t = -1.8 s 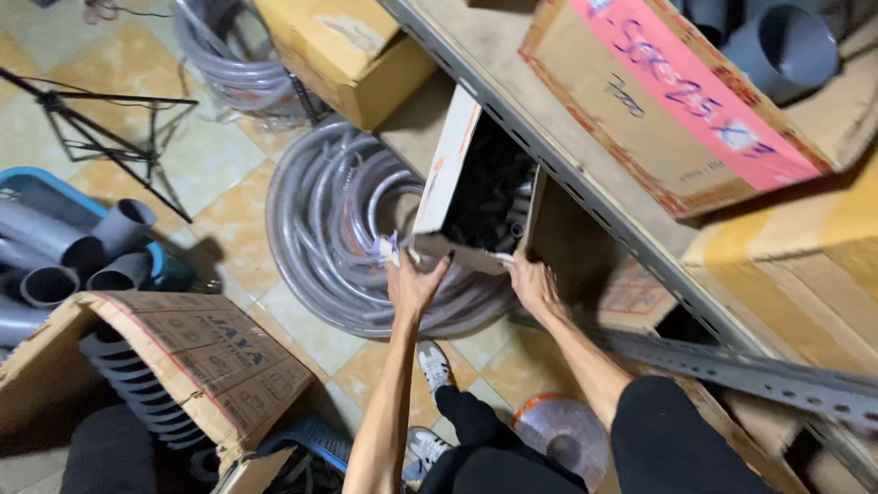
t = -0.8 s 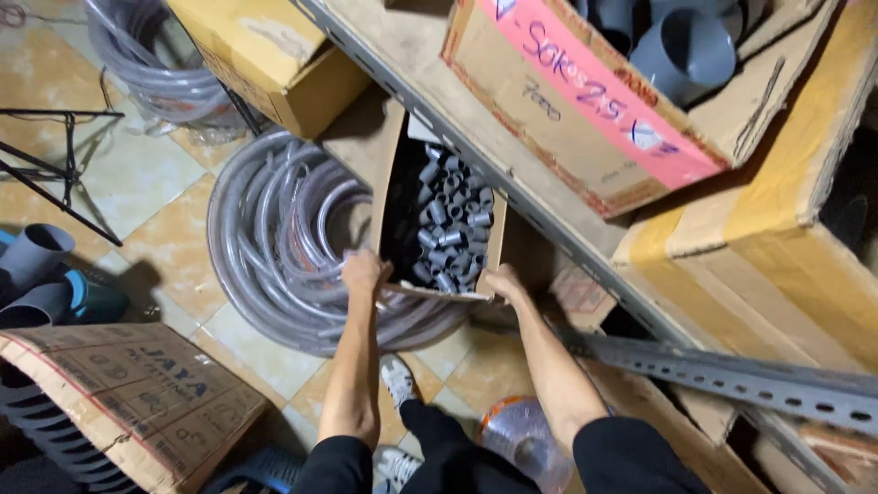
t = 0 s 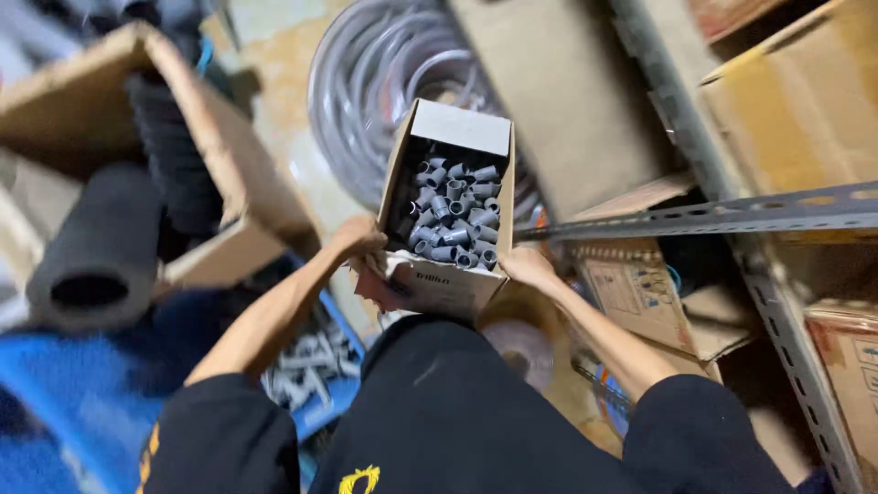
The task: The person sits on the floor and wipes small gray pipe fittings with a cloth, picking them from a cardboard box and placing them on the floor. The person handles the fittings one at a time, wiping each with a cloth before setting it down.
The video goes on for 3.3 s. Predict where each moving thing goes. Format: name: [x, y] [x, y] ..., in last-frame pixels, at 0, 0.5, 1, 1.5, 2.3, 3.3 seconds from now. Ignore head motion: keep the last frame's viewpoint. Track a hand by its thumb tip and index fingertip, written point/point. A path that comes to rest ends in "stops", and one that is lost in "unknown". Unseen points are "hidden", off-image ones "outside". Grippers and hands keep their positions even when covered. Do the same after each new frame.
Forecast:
open cardboard box of gray fittings: [450, 213] [370, 358] [368, 348] [378, 350] [388, 337] [387, 340]
pink, purple and white cloth: [373, 283] [353, 434] [396, 428] [466, 378] [462, 360] [465, 333]
left hand: [385, 247]/[375, 247] [342, 399]/[335, 403] [371, 404]/[373, 412] [435, 386]/[444, 395] [444, 356]/[445, 358] [451, 331]/[453, 332]
right hand: [503, 273]/[509, 274] [420, 343]/[438, 339] [432, 333]/[447, 332] [435, 307]/[445, 307] [477, 301]/[478, 292] [504, 307]/[518, 299]

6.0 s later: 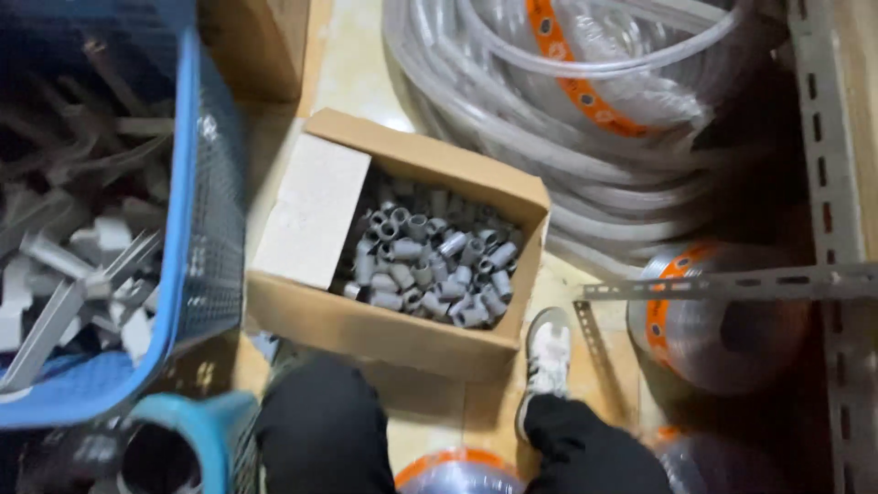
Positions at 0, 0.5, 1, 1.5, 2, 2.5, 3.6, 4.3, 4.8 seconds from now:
open cardboard box of gray fittings: [402, 247] [402, 247] [402, 247] [436, 325] [440, 313] [416, 285] [417, 290] [423, 306] [423, 306]
pink, purple and white cloth: hidden hidden outside [280, 367] [322, 376] [241, 338] [240, 353] [237, 363] [536, 388]
right hand: [645, 392]/[641, 383] [622, 416]/[619, 400] [584, 383]/[586, 386] [537, 335]/[578, 303] [562, 320]/[573, 298] [425, 322]/[439, 283] [432, 369]/[446, 364] [435, 363]/[437, 356] [545, 374]/[536, 371]

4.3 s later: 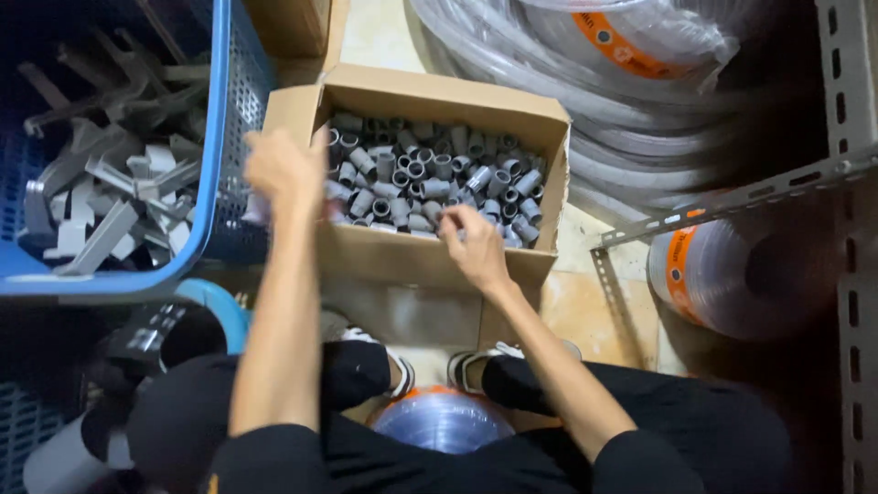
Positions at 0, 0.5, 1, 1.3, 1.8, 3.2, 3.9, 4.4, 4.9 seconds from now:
pink, purple and white cloth: [261, 209] [537, 244] [595, 235] [494, 236] [512, 253] [500, 272] [470, 264] [466, 287] [463, 297]
small gray pipe fitting: hidden hidden [438, 172] [451, 196] [480, 252] hidden [439, 240] [446, 254] [449, 254]
left hand: [326, 133]/[292, 149] [453, 198]/[451, 182] [437, 174]/[426, 171] [469, 225]/[466, 210] [497, 269]/[502, 263] [482, 262]/[488, 270] [433, 233]/[414, 228] [434, 227]/[453, 230] [434, 236]/[467, 234]
right hand: [441, 220]/[444, 218] [546, 222]/[539, 234] [664, 219]/[638, 237] [551, 227]/[501, 255] [514, 230]/[499, 241] [495, 264]/[501, 253] [467, 317]/[468, 292] [464, 342]/[477, 299] [484, 315]/[464, 289]

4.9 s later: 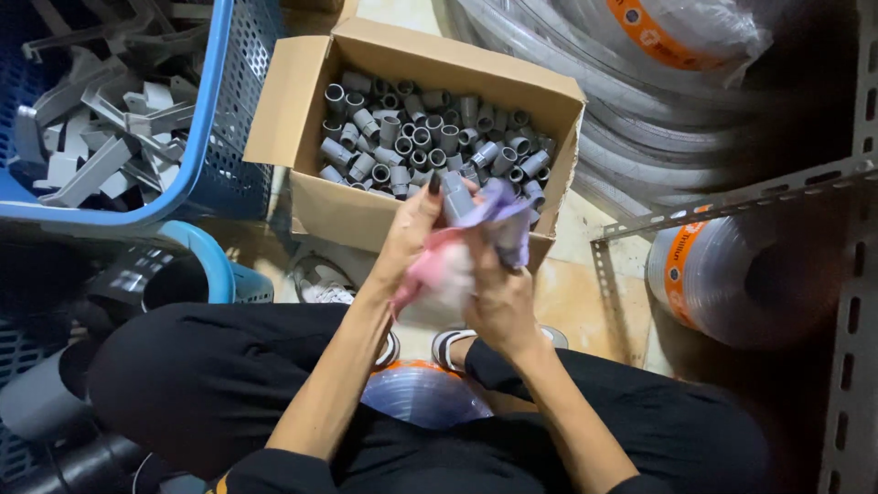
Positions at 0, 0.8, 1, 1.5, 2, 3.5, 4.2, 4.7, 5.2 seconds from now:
pink, purple and white cloth: [464, 250] [518, 205] [494, 200] [464, 148] [475, 233] [464, 191] [487, 179] [492, 299] [482, 225]
small gray pipe fitting: [456, 196] [452, 233] [452, 242] [450, 264] [450, 264] [450, 264] hidden hidden hidden
small gray pipe fitting: hidden hidden hidden hidden [466, 164] [435, 145] [470, 178] [493, 201] hidden
left hand: [441, 180]/[474, 186] [446, 270]/[439, 276] [449, 267]/[437, 275] [449, 197]/[428, 202] [465, 170]/[468, 145] [420, 128]/[449, 123] [442, 170]/[450, 181] [485, 211]/[492, 184] [470, 222]/[474, 231]
right hand: [482, 271]/[466, 242] [511, 213]/[533, 202] [473, 200]/[488, 180] [470, 150]/[466, 131] [472, 175]/[471, 187] [476, 204]/[455, 181] [492, 209]/[484, 188] [476, 224]/[481, 211] [468, 250]/[475, 232]

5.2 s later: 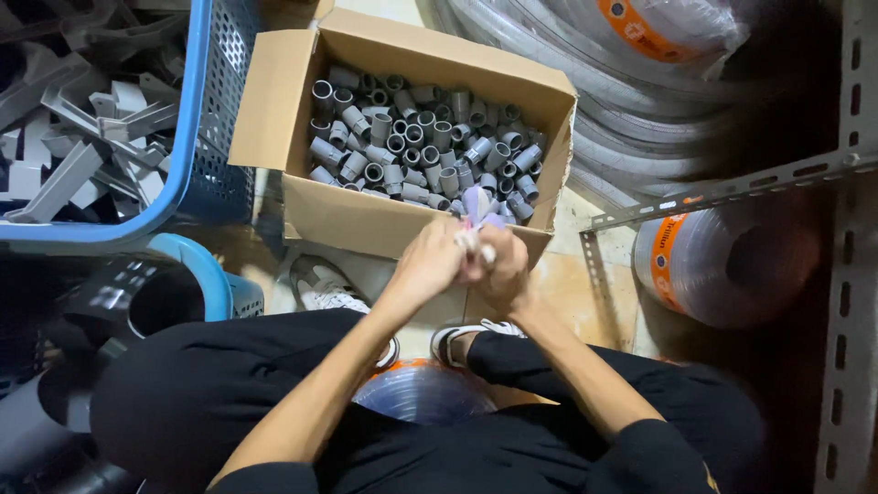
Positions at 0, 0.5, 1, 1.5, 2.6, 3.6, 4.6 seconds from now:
pink, purple and white cloth: [476, 231] [455, 327] [452, 305] [494, 154] [470, 219] [478, 230] [479, 202]
left hand: [465, 228]/[468, 236] [453, 196]/[432, 178] [425, 141]/[416, 123] [407, 135]/[412, 122] [462, 175]/[456, 150] [426, 145]/[447, 163] [459, 173]/[475, 185]
right hand: [464, 256]/[468, 237] [420, 282]/[431, 287] [468, 277]/[474, 295] [546, 107]/[508, 113] [488, 152]/[464, 163] [500, 175]/[476, 196] [489, 183]/[480, 200]

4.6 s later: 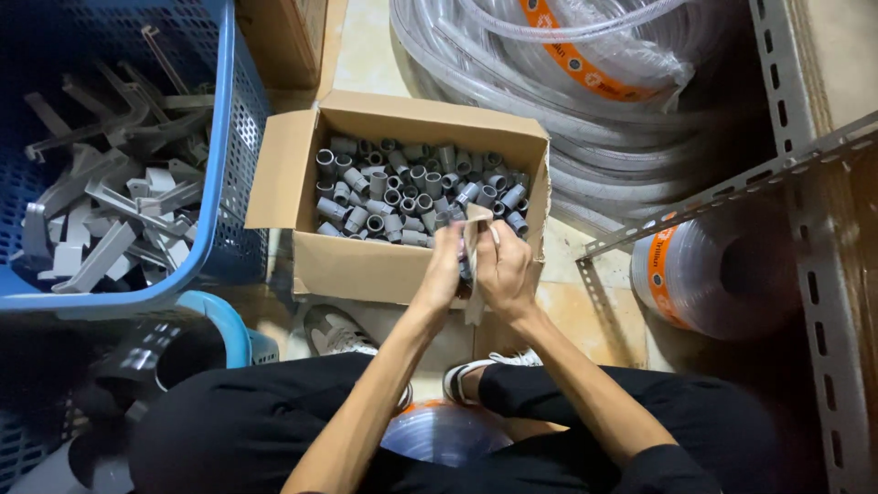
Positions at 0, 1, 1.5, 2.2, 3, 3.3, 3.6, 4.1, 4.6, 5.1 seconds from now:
pink, purple and white cloth: [473, 247] [513, 285] [500, 267] [490, 238] [482, 227] [480, 230] [508, 226] [515, 238] [528, 244] [470, 245]
small gray pipe fitting: [457, 220] [451, 331] [465, 360] stops
small gray pipe fitting: hidden hidden hidden [428, 236] [471, 231] [490, 229] [493, 243] [498, 266] [468, 222] hidden
left hand: [451, 225]/[467, 232] [439, 321]/[438, 319] [482, 322]/[468, 333] [436, 229]/[432, 228] [450, 220]/[471, 208] [503, 236]/[496, 218] [508, 257]/[467, 218] [527, 257]/[507, 235] [453, 211]/[478, 215] [470, 222]/[445, 222]
right hand: [479, 230]/[474, 245] [492, 241]/[492, 247] [493, 231]/[494, 233] [468, 222]/[481, 208] [483, 253]/[486, 207] [506, 227]/[500, 221] [508, 210]/[497, 230] [518, 236]/[522, 221] [599, 192]/[556, 205] [465, 243]/[451, 221]

